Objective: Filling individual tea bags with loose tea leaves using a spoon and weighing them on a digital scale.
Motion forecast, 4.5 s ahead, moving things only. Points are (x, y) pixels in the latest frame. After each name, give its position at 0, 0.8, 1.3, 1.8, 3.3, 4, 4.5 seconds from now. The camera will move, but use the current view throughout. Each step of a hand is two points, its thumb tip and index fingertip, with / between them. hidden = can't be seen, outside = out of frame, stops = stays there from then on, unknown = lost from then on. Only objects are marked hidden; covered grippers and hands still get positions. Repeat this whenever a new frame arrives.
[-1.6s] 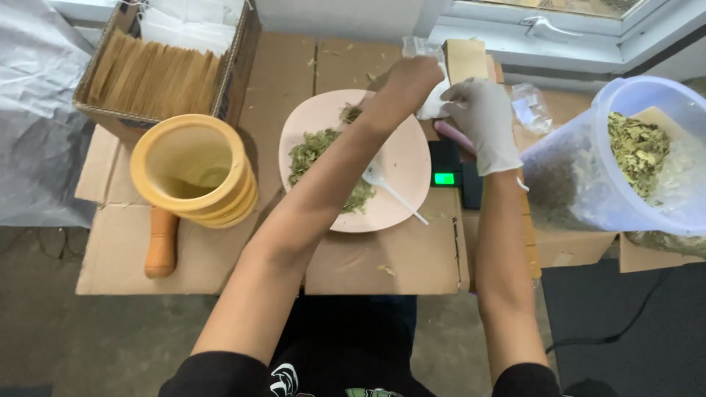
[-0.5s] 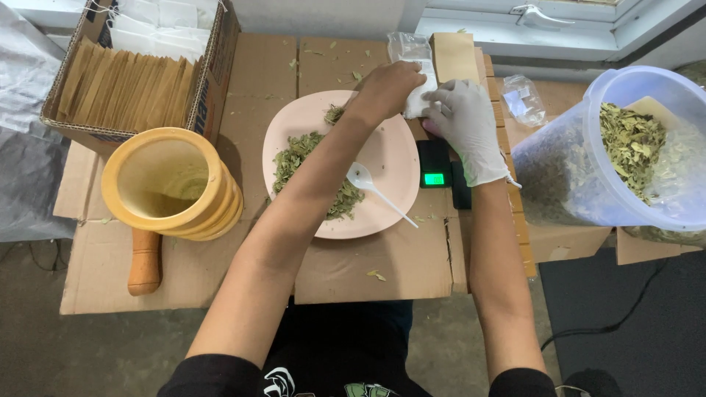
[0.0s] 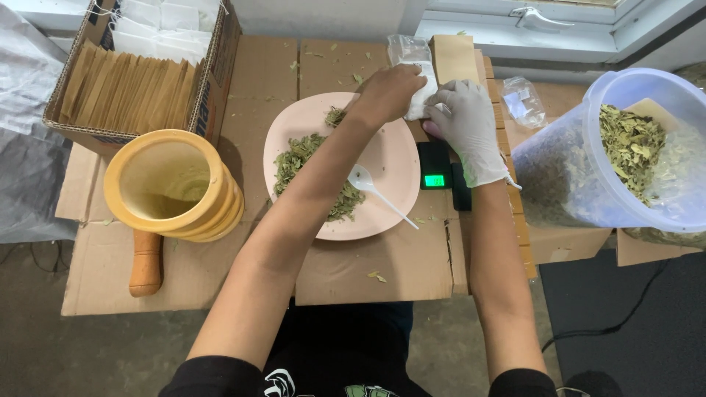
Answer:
white drawstring tea bag: hidden (427, 101) (432, 96) (355, 126) (305, 135) (319, 133) (323, 128)
left hand: (398, 91)/(410, 97) (396, 95)/(413, 96) (409, 76)/(417, 81) (338, 142)/(340, 137) (323, 153)/(319, 153) (311, 152)/(303, 144) (320, 157)/(311, 152)
right hand: (426, 119)/(431, 109) (451, 112)/(444, 108) (453, 99)/(446, 94) (375, 108)/(372, 104) (324, 149)/(323, 143) (316, 154)/(313, 147) (324, 151)/(318, 149)

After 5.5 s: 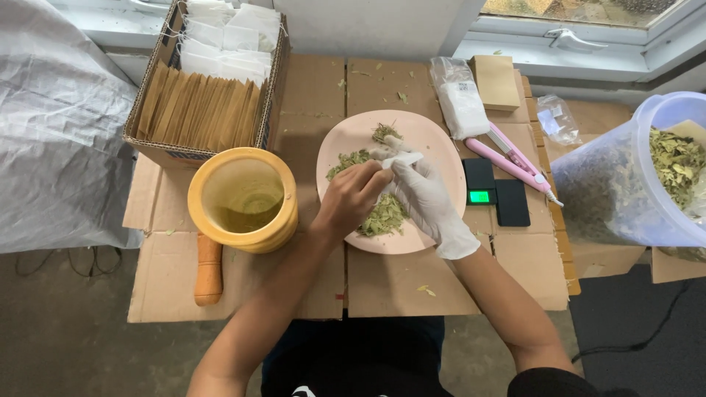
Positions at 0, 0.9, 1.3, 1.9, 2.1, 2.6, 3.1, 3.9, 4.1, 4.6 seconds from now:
white drawstring tea bag: (398, 161) (365, 152) (369, 156) (365, 150) (369, 148) (378, 159) (372, 177) (387, 162) (388, 161) (371, 177)
left hand: (383, 174)/(391, 176) (358, 161)/(350, 143) (366, 170)/(355, 144) (362, 155)/(362, 119) (361, 163)/(373, 130) (382, 180)/(398, 140) (372, 190)/(384, 147) (387, 176)/(389, 144) (382, 175)/(390, 145) (377, 191)/(376, 158)
right hand: (390, 150)/(386, 144) (365, 187)/(391, 149) (373, 178)/(374, 174) (375, 174)/(375, 178) (375, 175)/(376, 177) (386, 167)/(392, 163) (377, 179)/(380, 172) (395, 161)/(399, 161) (396, 158)/(399, 159) (419, 216)/(428, 205)

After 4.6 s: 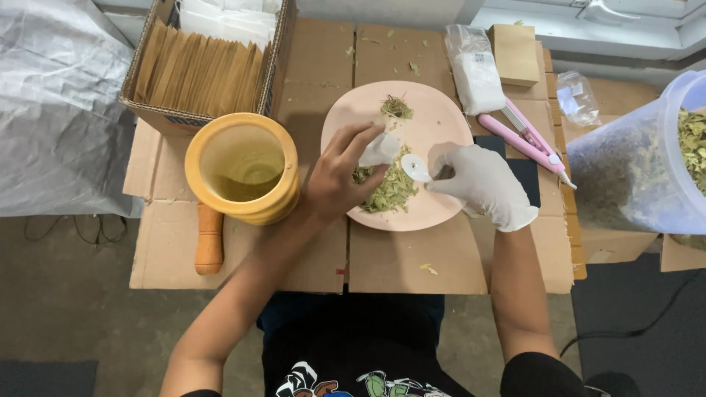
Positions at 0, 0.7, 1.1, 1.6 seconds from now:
white drawstring tea bag: (378, 149) (382, 153) (388, 161) (388, 159)
white plastic spoon: (430, 180) (432, 171) (422, 164) (421, 155)
right hand: (426, 192)/(436, 181) (439, 179)/(437, 169) (419, 172)/(422, 164) (420, 165)/(426, 159)

